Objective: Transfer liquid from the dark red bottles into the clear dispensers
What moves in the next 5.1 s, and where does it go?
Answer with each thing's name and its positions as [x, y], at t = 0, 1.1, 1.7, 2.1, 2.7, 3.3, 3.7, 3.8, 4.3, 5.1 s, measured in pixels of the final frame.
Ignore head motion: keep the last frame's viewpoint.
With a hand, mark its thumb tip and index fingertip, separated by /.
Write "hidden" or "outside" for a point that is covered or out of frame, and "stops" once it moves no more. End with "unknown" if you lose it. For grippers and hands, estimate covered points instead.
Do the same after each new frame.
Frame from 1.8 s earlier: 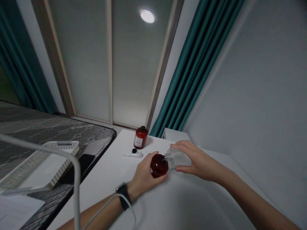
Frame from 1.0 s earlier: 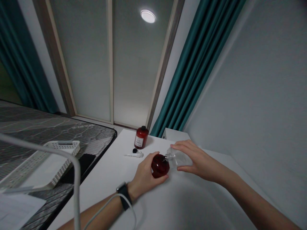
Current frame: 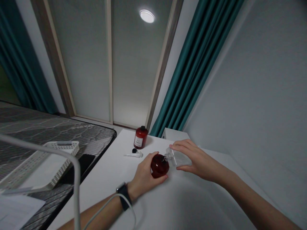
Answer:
right hand: [177, 169]/[167, 147] [179, 167]/[169, 149] [180, 165]/[169, 150] [182, 164]/[168, 150] [181, 163]/[167, 146] [183, 162]/[167, 146] [186, 161]/[167, 148] stops

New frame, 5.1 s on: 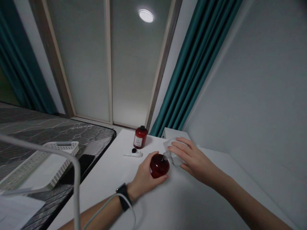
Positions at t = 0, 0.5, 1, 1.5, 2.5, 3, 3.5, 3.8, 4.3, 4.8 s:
clear faceted dispenser bottle: [176, 152] [176, 152] [176, 151] [176, 150] [174, 149] [173, 147] stops
right hand: [184, 160]/[168, 150] [181, 160]/[168, 150] [181, 158]/[168, 151] [179, 156]/[168, 152] [180, 154]/[167, 151] [178, 152]/[166, 150] [180, 152]/[166, 150] [180, 151]/[166, 150] [178, 151]/[166, 151] [177, 152]/[165, 151]

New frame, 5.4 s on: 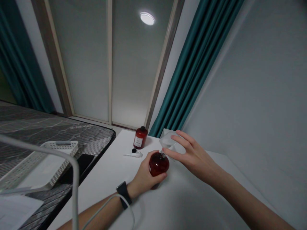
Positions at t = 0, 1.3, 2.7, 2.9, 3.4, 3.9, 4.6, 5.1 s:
clear faceted dispenser bottle: [171, 144] [168, 142] [178, 157] [178, 152] [168, 138] stops
left hand: [165, 173]/[159, 152] [164, 173]/[158, 150] [164, 169]/[158, 148] [165, 168]/[157, 146] [163, 138]/[164, 128] [162, 142]/[165, 127] [162, 146]/[167, 130] [161, 146]/[168, 131]
right hand: [177, 152]/[164, 152] [175, 150]/[161, 150] [176, 162]/[182, 151] [176, 158]/[182, 146] [171, 146]/[169, 131] [171, 146]/[174, 126] [172, 148]/[174, 129] [172, 149]/[176, 129]

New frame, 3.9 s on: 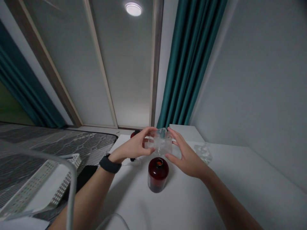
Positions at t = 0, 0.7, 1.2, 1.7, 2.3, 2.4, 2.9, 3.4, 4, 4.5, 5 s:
clear faceted dispenser bottle: [162, 142] [160, 145] [159, 147] [159, 147] [159, 150] [159, 150] [158, 150] [158, 151] [159, 149] [160, 149] [161, 147]
left hand: [155, 149]/[158, 130] [155, 156]/[160, 134] [153, 157]/[160, 136] [151, 157]/[159, 137] [152, 158]/[158, 141] [152, 158]/[158, 140] [151, 158]/[158, 140] [150, 158]/[158, 141] [150, 157]/[158, 142] stops
right hand: [167, 153]/[167, 129] [167, 156]/[165, 133] [168, 157]/[167, 134] [168, 158]/[168, 134] [169, 159]/[166, 138] [169, 160]/[166, 139] [169, 159]/[165, 141] [170, 159]/[163, 144] [172, 158]/[163, 145] [173, 157]/[165, 146] [174, 156]/[166, 148]

